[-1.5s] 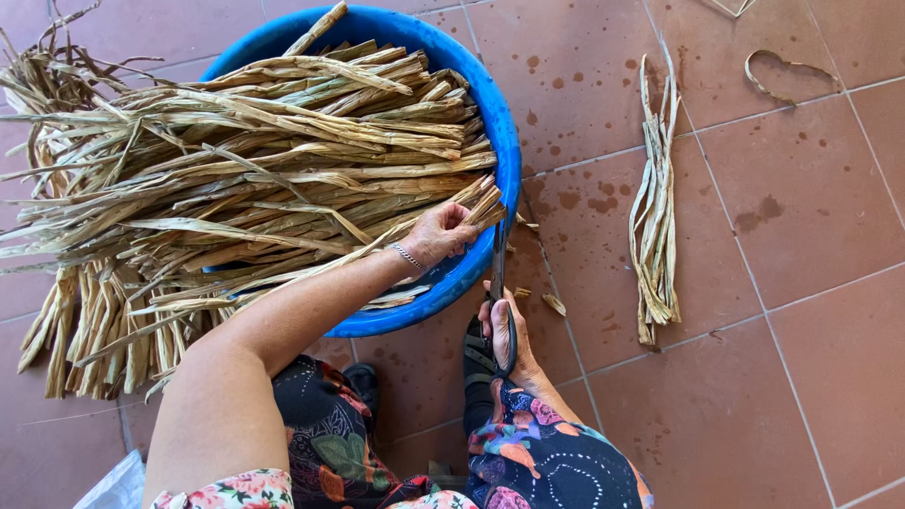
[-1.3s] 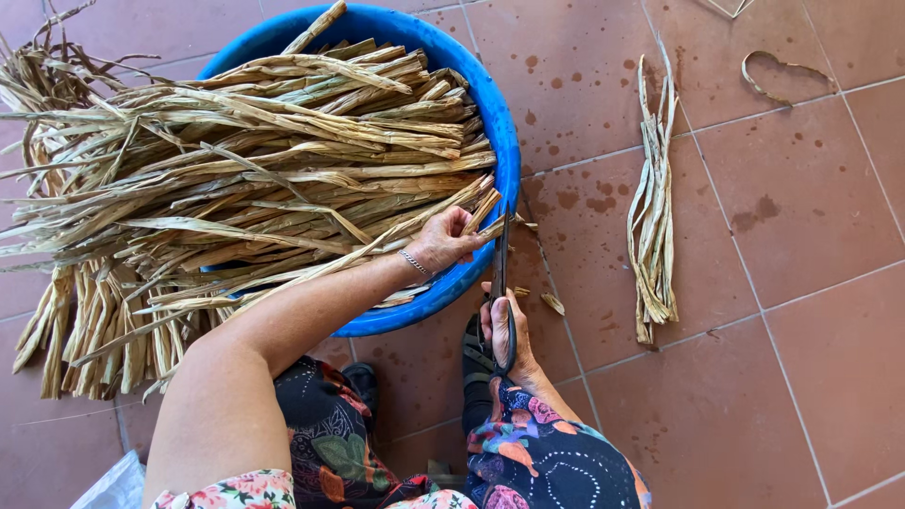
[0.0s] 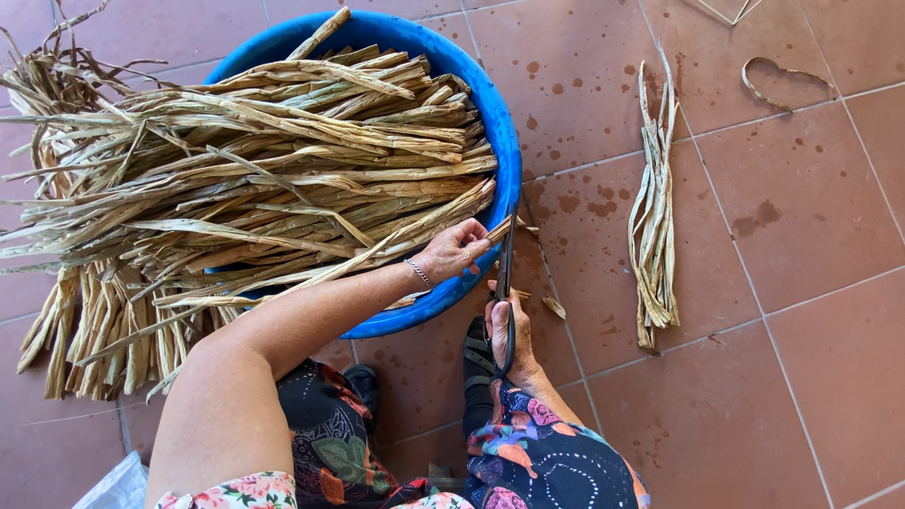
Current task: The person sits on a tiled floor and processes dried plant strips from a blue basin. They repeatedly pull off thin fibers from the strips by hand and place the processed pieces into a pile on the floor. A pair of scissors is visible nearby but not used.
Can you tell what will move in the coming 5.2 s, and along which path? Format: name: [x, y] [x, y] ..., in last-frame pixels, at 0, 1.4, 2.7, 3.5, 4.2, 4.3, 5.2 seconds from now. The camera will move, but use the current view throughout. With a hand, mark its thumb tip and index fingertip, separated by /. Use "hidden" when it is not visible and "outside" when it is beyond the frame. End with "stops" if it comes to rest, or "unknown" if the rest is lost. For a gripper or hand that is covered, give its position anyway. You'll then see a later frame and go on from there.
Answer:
black metal scissors: [505, 294] [509, 307] [534, 318] stops
bunch of dried plant strips: hidden [414, 299] [402, 269] [453, 269] [484, 237] [452, 244] [397, 246]
left hand: [490, 244]/[486, 242] [409, 297]/[413, 295] [420, 265]/[420, 256] [499, 260]/[492, 267] [368, 276]/[363, 281] [358, 275]/[358, 278] [408, 246]/[408, 236]
right hand: [501, 302]/[492, 282] [524, 307]/[503, 300] [439, 262]/[460, 227] [597, 196]/[579, 199] [701, 171]/[680, 174] [614, 174]/[593, 174] [497, 187]/[486, 187]

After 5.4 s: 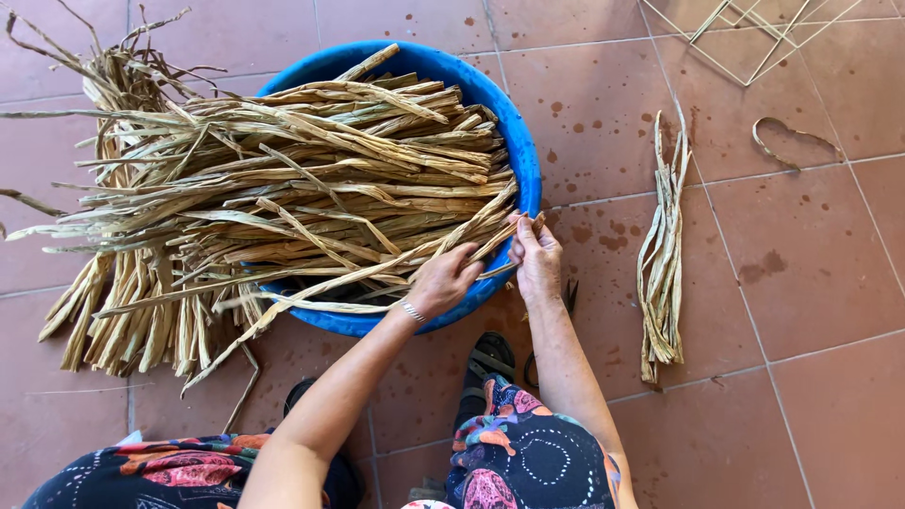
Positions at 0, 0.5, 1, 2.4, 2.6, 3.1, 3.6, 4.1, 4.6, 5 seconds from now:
bunch of dried plant strips: [431, 259] [455, 293] [485, 292] [451, 281] [450, 280] [441, 295] [452, 294] [506, 294] [520, 293] [532, 291]
left hand: [474, 267]/[474, 253] [525, 268]/[517, 274] [474, 311]/[465, 308] [482, 227]/[481, 223] [481, 231]/[483, 218] [508, 239]/[509, 237] [539, 242]/[534, 254] [538, 293]/[529, 301] [516, 306]/[509, 327] [483, 326]/[473, 335]
right hand: [524, 220]/[513, 221] [562, 237]/[548, 241] [653, 224]/[644, 225] [529, 231]/[520, 230] [516, 231]/[508, 227] [522, 231]/[508, 222] [556, 215]/[543, 217] [624, 207]/[613, 208] [642, 196]/[636, 196] [682, 211]/[679, 207]

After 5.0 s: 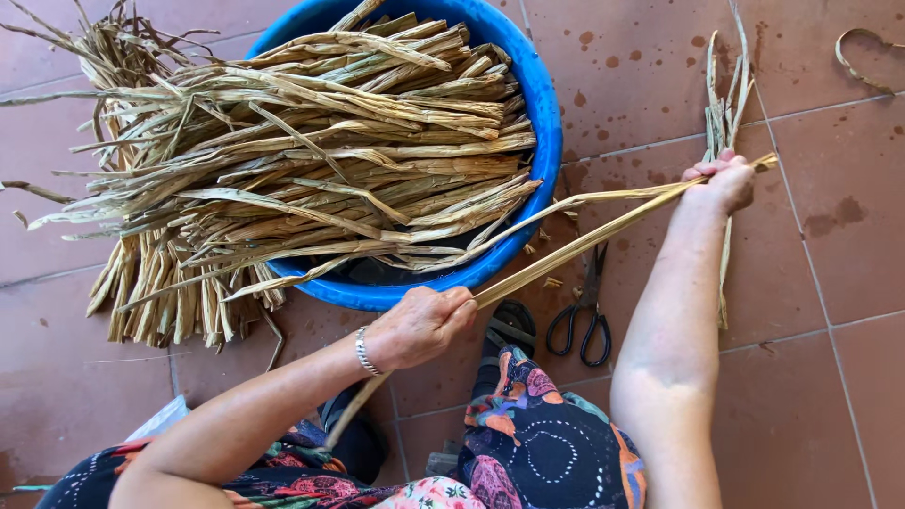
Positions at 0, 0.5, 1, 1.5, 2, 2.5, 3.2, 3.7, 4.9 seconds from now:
bunch of dried plant strips: [544, 259] [545, 221] [457, 246] [476, 245] [463, 242] [486, 237] [524, 237] [489, 265] [452, 236]
left hand: [477, 307]/[469, 315] [397, 273]/[405, 264] [392, 263]/[395, 261] [485, 196]/[476, 187] [528, 214]/[527, 210] [552, 248]/[551, 238] [438, 294]/[430, 293] [410, 208]/[413, 204] [540, 204]/[534, 216]
right hand: [732, 158]/[728, 154] [778, 170]/[751, 169] [547, 204]/[536, 201] [567, 205]/[566, 201] [557, 198]/[541, 185] [625, 170]/[614, 173] [724, 174]/[711, 173] [642, 183]/[623, 194] [563, 169]/[552, 172]

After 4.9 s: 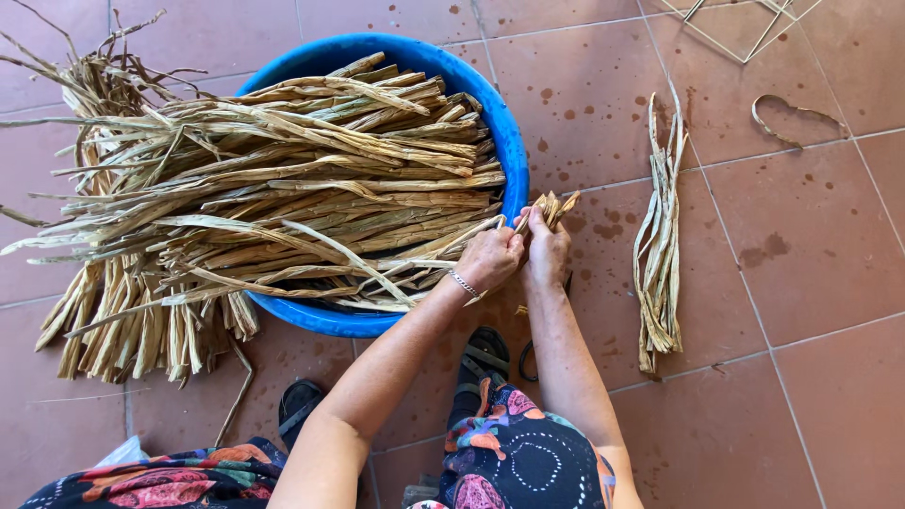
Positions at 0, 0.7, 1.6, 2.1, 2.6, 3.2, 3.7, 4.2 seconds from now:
bunch of dried plant strips: [438, 269] [466, 260] [508, 257] [523, 232] [573, 228] [405, 264] [403, 267] [448, 253]
left hand: [519, 238]/[514, 249] [524, 249]/[515, 256] [400, 333]/[391, 335] [450, 307]/[439, 210] [467, 278]/[459, 268] [367, 289]/[371, 274] [359, 284]/[363, 278] [470, 270]/[459, 186]
right hand: [538, 207]/[528, 210] [576, 171]/[575, 171] [661, 192]/[654, 192] [669, 170]/[657, 168] [795, 143]/[760, 146] [440, 225]/[440, 225] [439, 223]/[437, 220] [532, 156]/[514, 168]

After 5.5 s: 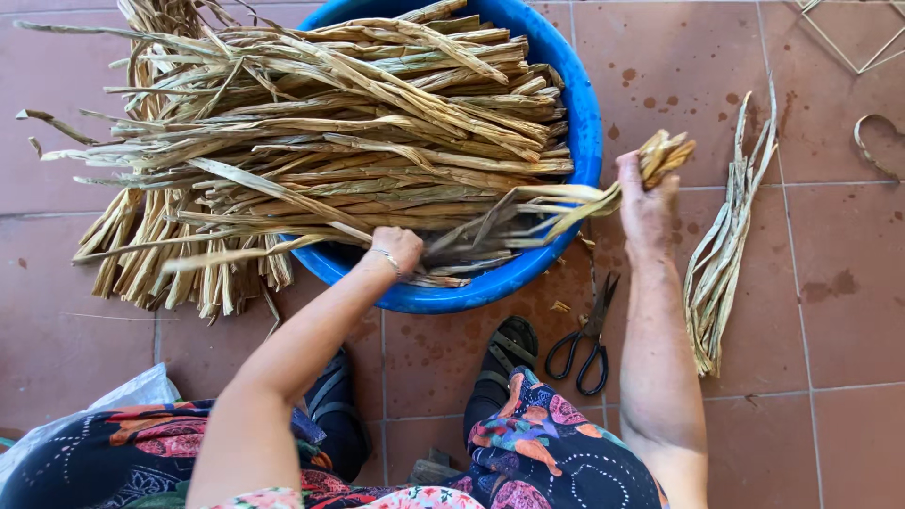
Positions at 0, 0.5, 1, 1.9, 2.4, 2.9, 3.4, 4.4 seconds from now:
bunch of dried plant strips: [502, 223] [510, 90] [485, 138] [715, 230] [692, 237] stops
small bunch of dried plant strips: hidden hidden hidden hidden hidden hidden [453, 232] [497, 256]
left hand: [409, 252]/[409, 252] [373, 151]/[373, 156] [359, 158]/[343, 154] [605, 239]/[616, 230] [503, 234]/[507, 231] [502, 208]/[507, 202] [536, 217]/[536, 211] [524, 263]/[515, 262]
right hand: [627, 153]/[619, 158] [669, 145]/[670, 145] [635, 162]/[635, 160] [730, 351]/[716, 339] [702, 342]/[686, 324] [660, 269]/[647, 262] [579, 230]/[567, 219] [688, 171]/[674, 173]

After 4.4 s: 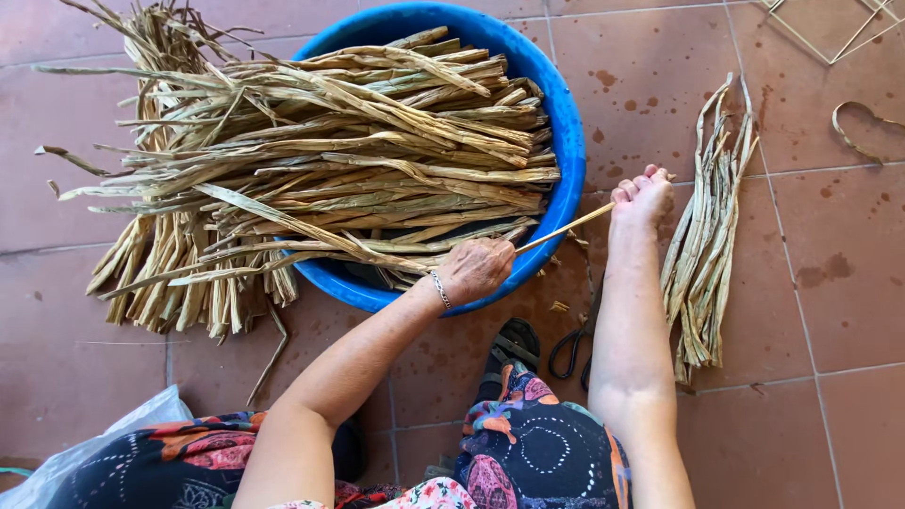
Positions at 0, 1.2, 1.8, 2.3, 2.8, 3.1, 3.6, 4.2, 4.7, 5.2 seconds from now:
small bunch of dried plant strips: [488, 260] [437, 259] [434, 261] [464, 253] [497, 270] [497, 276] [506, 279] [478, 258] [452, 244] [456, 245]
left hand: [509, 261]/[500, 261] [503, 226]/[501, 224] [530, 221]/[530, 222] [548, 235]/[537, 242] [525, 270]/[518, 275] [514, 279]/[508, 279] [520, 281]/[513, 299] [466, 268]/[483, 244] [434, 242]/[439, 232] [450, 249]/[445, 236]
right hand: [666, 170]/[652, 172] [554, 217]/[541, 218] [539, 207]/[519, 207] [590, 177]/[580, 184] [635, 183]/[631, 188] [639, 183]/[637, 186] [651, 174]/[642, 177] [504, 260]/[484, 230] [496, 260]/[494, 250] [490, 260]/[491, 243]

